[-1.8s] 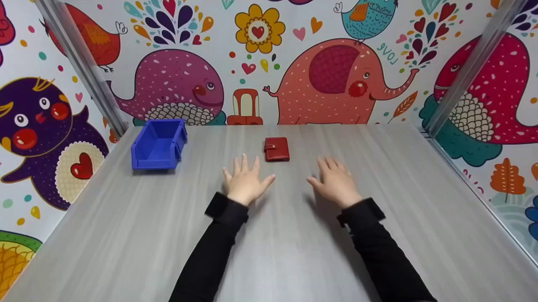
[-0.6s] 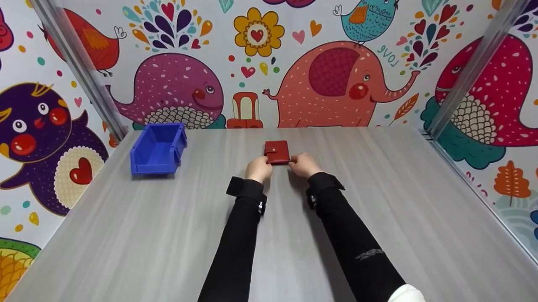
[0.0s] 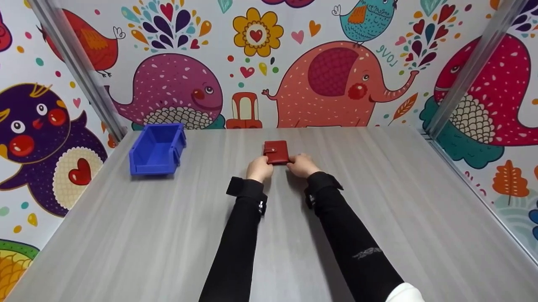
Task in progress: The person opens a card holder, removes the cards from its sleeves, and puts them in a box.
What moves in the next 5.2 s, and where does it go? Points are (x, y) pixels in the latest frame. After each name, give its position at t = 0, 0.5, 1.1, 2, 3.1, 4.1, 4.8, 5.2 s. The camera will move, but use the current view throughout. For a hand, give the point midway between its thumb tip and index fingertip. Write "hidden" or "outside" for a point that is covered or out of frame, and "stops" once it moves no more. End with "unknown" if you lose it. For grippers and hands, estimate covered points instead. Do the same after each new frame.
red card holder: (277, 152) (276, 153) (278, 164) (286, 193) (287, 199) (286, 197) (288, 202) (288, 203)
left hand: (269, 170) (269, 171) (270, 184) (275, 218) (289, 225) (274, 216) (271, 208) (271, 212)
right hand: (290, 169) (289, 170) (291, 180) (303, 208) (296, 187) (306, 197) (306, 218) (304, 194)

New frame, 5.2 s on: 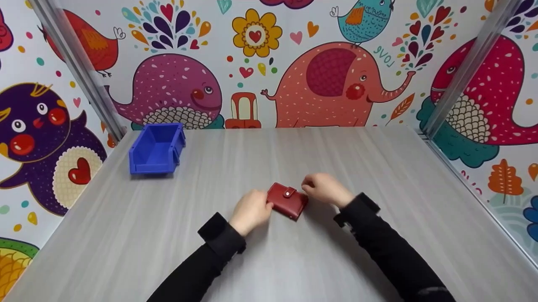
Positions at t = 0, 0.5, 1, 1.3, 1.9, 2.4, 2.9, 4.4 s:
right hand: (302, 193) (297, 194) (303, 204) (303, 206) (304, 202) (291, 202) (291, 202) (296, 198)

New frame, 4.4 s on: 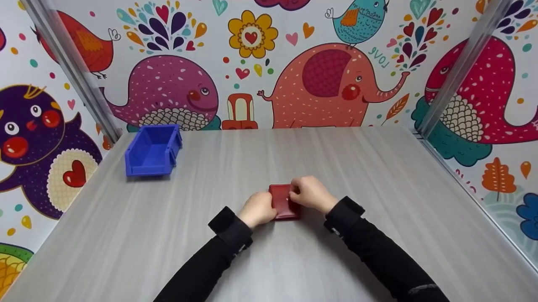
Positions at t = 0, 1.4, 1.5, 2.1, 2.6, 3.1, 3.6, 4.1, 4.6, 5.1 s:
left hand: (272, 214) (272, 214) (272, 214) (273, 214) (272, 215) (277, 206) (293, 212) stops
right hand: (293, 198) (311, 199) (311, 200) stops

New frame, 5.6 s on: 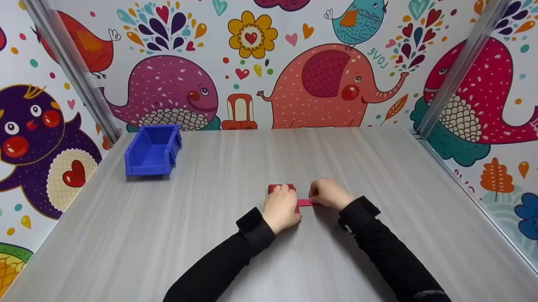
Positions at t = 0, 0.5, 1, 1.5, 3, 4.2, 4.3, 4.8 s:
red card holder: (284, 202) (284, 202) (283, 201) (284, 202) (275, 202) (270, 204) stops
left hand: (295, 211) (294, 213) (293, 209) (281, 201) (251, 207) (242, 213) stops

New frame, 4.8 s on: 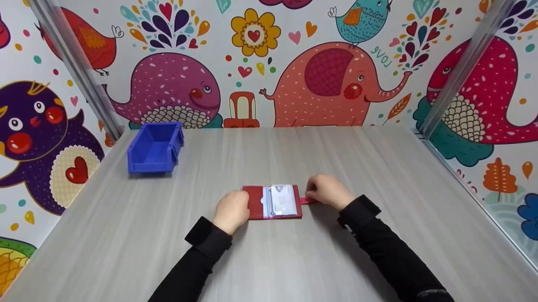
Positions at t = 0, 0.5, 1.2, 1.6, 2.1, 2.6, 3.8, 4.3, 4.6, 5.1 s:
left hand: (245, 211) (244, 211) (244, 211) (245, 211) (249, 207) (261, 205) (266, 206) stops
right hand: (307, 198) (295, 200) (293, 205) stops

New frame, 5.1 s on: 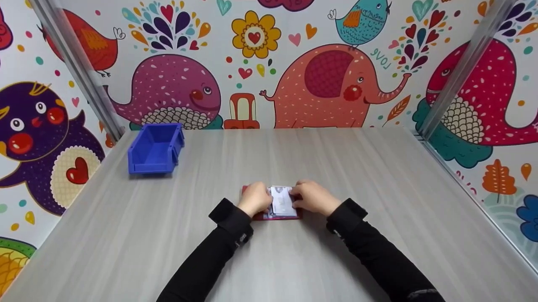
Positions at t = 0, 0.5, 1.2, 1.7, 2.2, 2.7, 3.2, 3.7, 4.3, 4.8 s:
white printed card: (282, 200) (282, 200) (282, 200) (282, 200) (282, 199) (281, 200) (281, 199) (280, 199) (272, 199) (262, 199)
left hand: (266, 204) (267, 204) (269, 204) (271, 204) (271, 203) (272, 203) (271, 203) (271, 203) (263, 202) (253, 202)

